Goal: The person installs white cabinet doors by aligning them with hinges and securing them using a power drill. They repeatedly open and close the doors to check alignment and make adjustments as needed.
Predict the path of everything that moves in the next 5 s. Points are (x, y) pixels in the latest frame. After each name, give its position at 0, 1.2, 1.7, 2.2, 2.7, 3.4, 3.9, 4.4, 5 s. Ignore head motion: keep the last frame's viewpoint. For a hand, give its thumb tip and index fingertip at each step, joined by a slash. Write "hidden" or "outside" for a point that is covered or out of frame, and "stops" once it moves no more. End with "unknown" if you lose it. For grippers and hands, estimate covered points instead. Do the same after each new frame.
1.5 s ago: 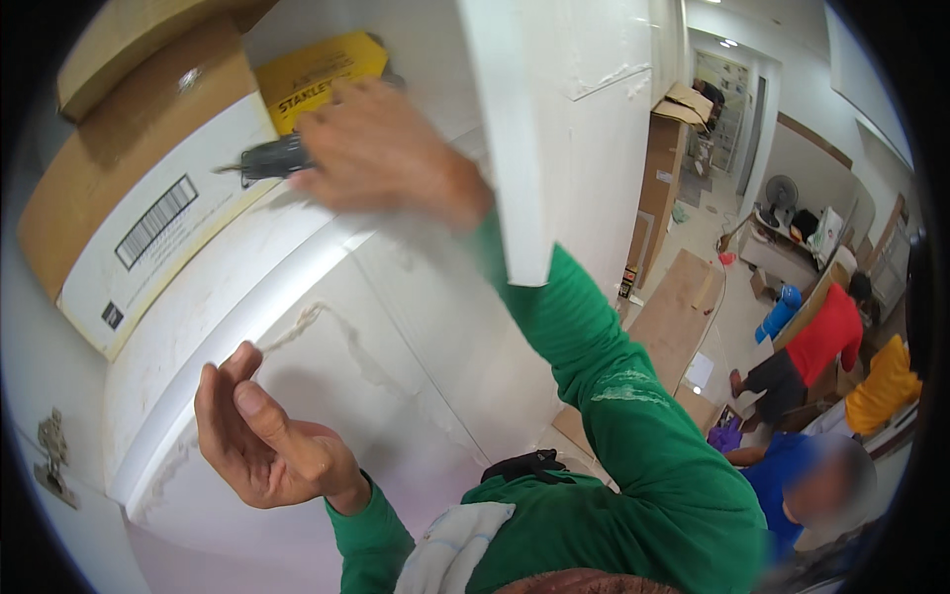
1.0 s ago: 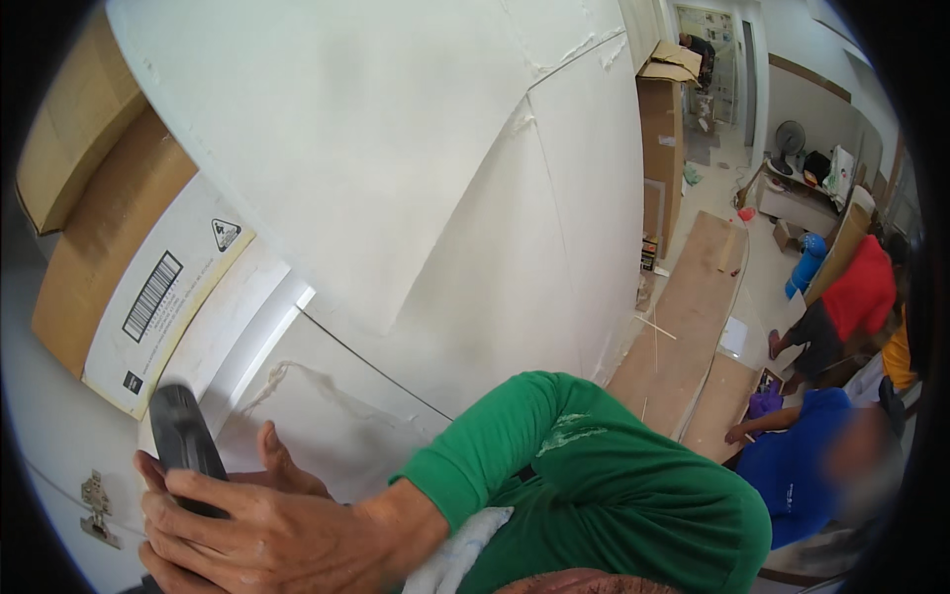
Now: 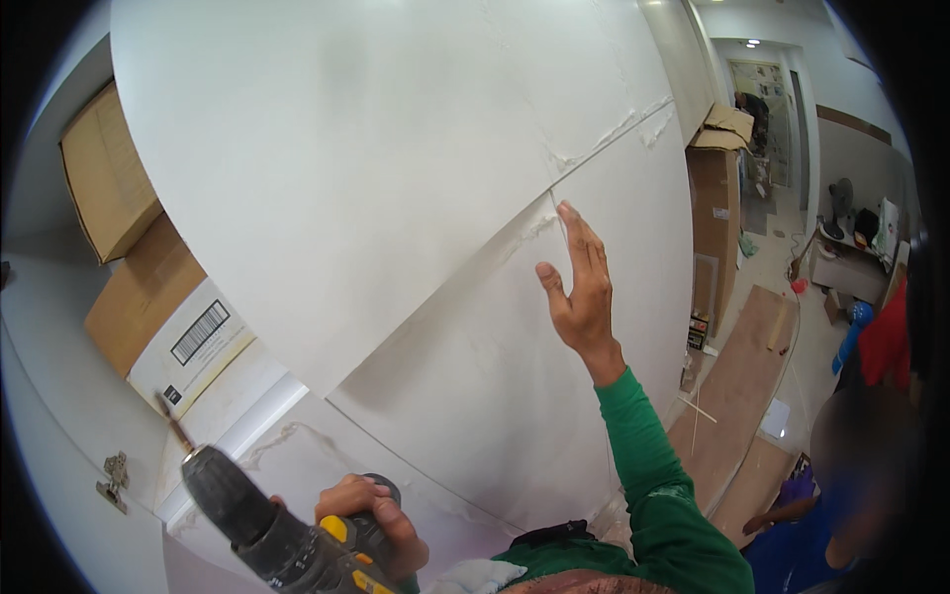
gray and yellow cordless drill: (304, 557) (468, 445) (418, 488) (397, 526) (552, 448) (581, 430) (573, 426) (582, 429) (569, 413)
white cabinet door: (334, 148) (350, 177) (352, 212) (392, 221) (445, 181) (677, 6) (633, 103) stops
left hand: (381, 503)/(370, 499) (505, 430)/(454, 412) (484, 455)/(469, 455) (441, 495)/(413, 480) (555, 456)/(537, 422) (582, 459)/(571, 406) (577, 455)/(568, 418) (589, 447)/(579, 416) (578, 430)/(568, 408)
right hand: (538, 264)/(564, 211) (545, 243)/(563, 198) (539, 286)/(537, 258) (281, 306)/(252, 282) (416, 251)/(427, 193) (859, 134)/(861, 118) (735, 91)/(735, 44) (527, 123)/(512, 113) (596, 145)/(583, 132)

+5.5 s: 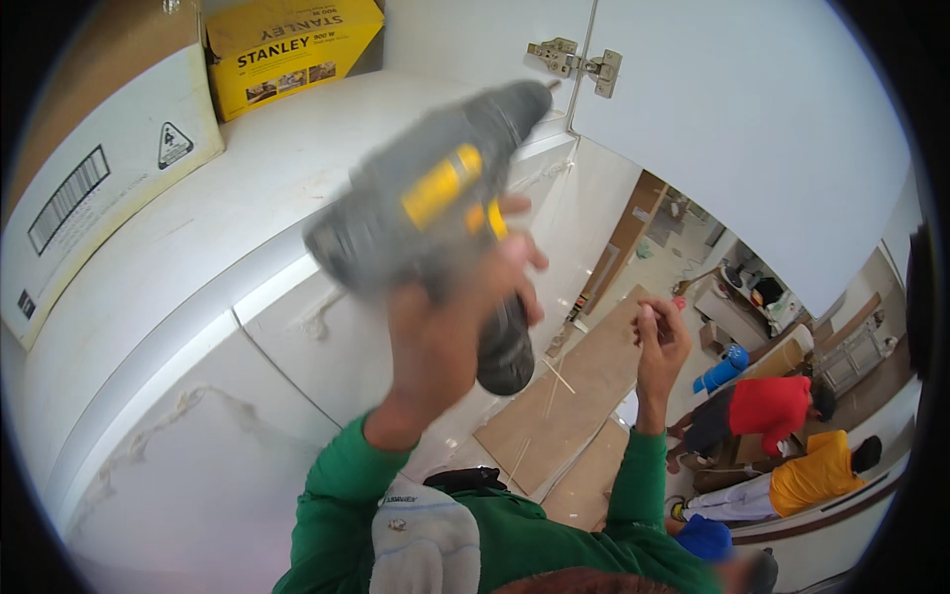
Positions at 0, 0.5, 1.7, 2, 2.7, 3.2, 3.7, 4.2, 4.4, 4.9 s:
gray and yellow cordless drill: (438, 200) (447, 74) (428, 69) (427, 70) (438, 74) (574, 66) outside outside outside (432, 6)
left hand: (517, 252)/(518, 222) (470, 26)/(492, 64) (451, 21)/(447, 43) (451, 33)/(458, 56) (416, 21)/(455, 52) (427, 51)/(366, 21) (511, 40)/outside (475, 33)/outside (454, 29)/outside (453, 71)/outside
right hand: (646, 307)/(640, 302) (546, 83)/(505, 77) (477, 29)/(467, 49) (478, 32)/(469, 52) (595, 139)/(621, 75) (541, 44)/(573, 38) (496, 68)/outside (412, 54)/outside (436, 39)/outside (447, 42)/outside

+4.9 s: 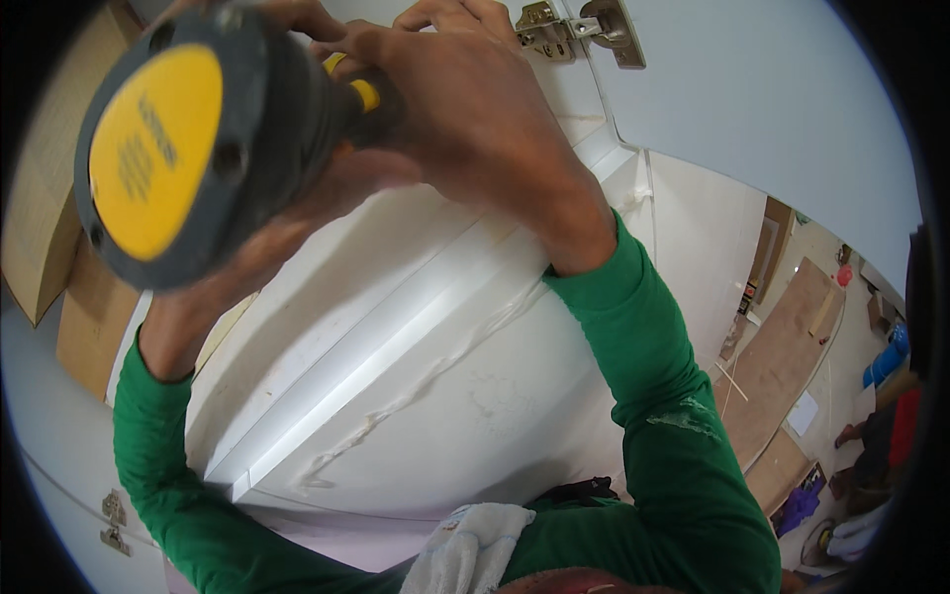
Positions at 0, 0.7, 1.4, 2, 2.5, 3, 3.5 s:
gray and yellow cordless drill: (282, 119) (280, 133) (259, 88) (226, 87) (227, 111) (266, 94) (222, 28)
left hand: (354, 177)/(326, 28) (282, 222)/(271, 93) (330, 153)/(358, 46) (280, 141)/(336, 26) (269, 130)/(326, 17) (302, 84)/(319, 15) (252, 12)/outside
right hand: (365, 118)/(347, 35) (353, 143)/(335, 95) (355, 133)/outside (347, 136)/(314, 52) (356, 134)/(325, 49) (363, 142)/(326, 30) (397, 164)/(396, 54)

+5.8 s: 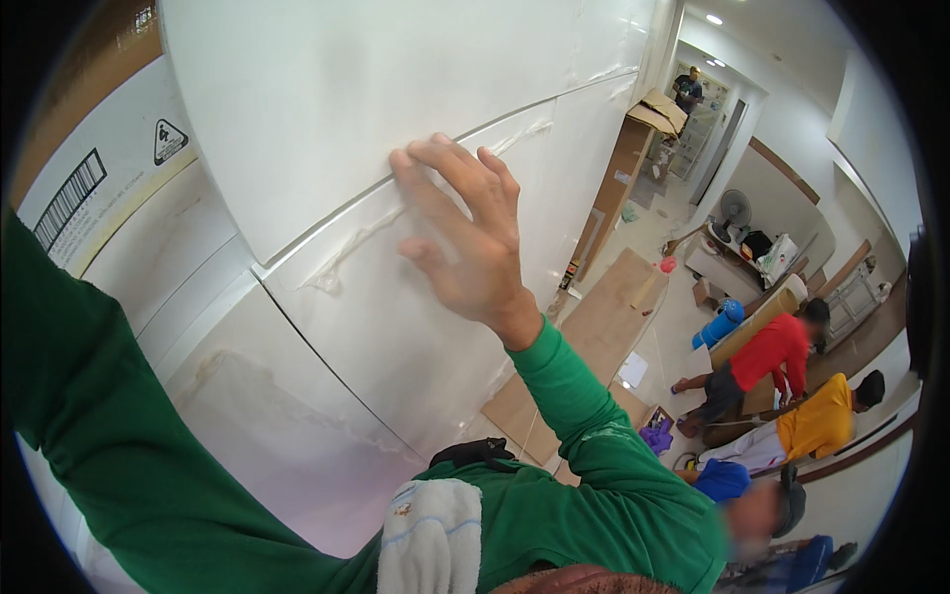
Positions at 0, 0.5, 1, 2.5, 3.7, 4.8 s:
gray and yellow cordless drill: hidden hidden hidden (515, 286) (525, 303) (525, 323)
white cabinet door: (349, 82) (330, 37) outside outside stops
right hand: (401, 234)/(411, 160) (533, 106)/(563, 77) (522, 97)/(555, 56) (754, 218)/(755, 236) (600, 142)/(603, 111) unknown

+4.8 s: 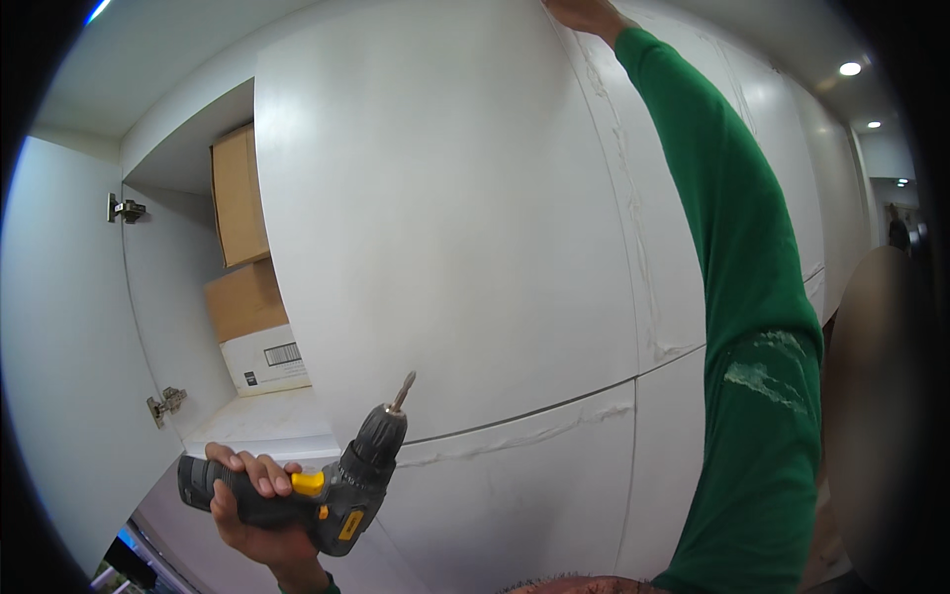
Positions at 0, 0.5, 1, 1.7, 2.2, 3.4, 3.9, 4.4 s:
gray and yellow cordless drill: (334, 497) (317, 517) (282, 511) (305, 510) (301, 476) (314, 469) stops
left hand: (211, 479)/(230, 465) (205, 500)/(217, 487) (184, 491)/(201, 475) (207, 492)/(227, 478) (210, 447)/(229, 440) (222, 432)/(234, 426) (211, 433)/(228, 427) (219, 423)/(235, 421)

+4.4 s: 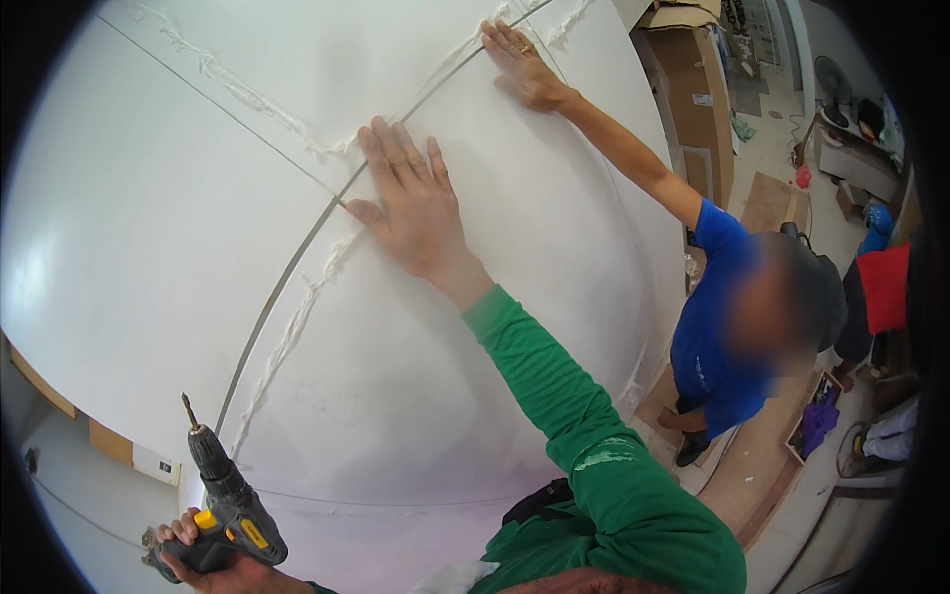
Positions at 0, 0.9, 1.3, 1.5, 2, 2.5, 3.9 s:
right hand: (348, 204)/(369, 129) (369, 199)/(378, 138) (370, 198)/(376, 135) (363, 208)/(368, 141) (352, 216)/(353, 148) (355, 209)/(354, 141) (278, 275)/(267, 212)

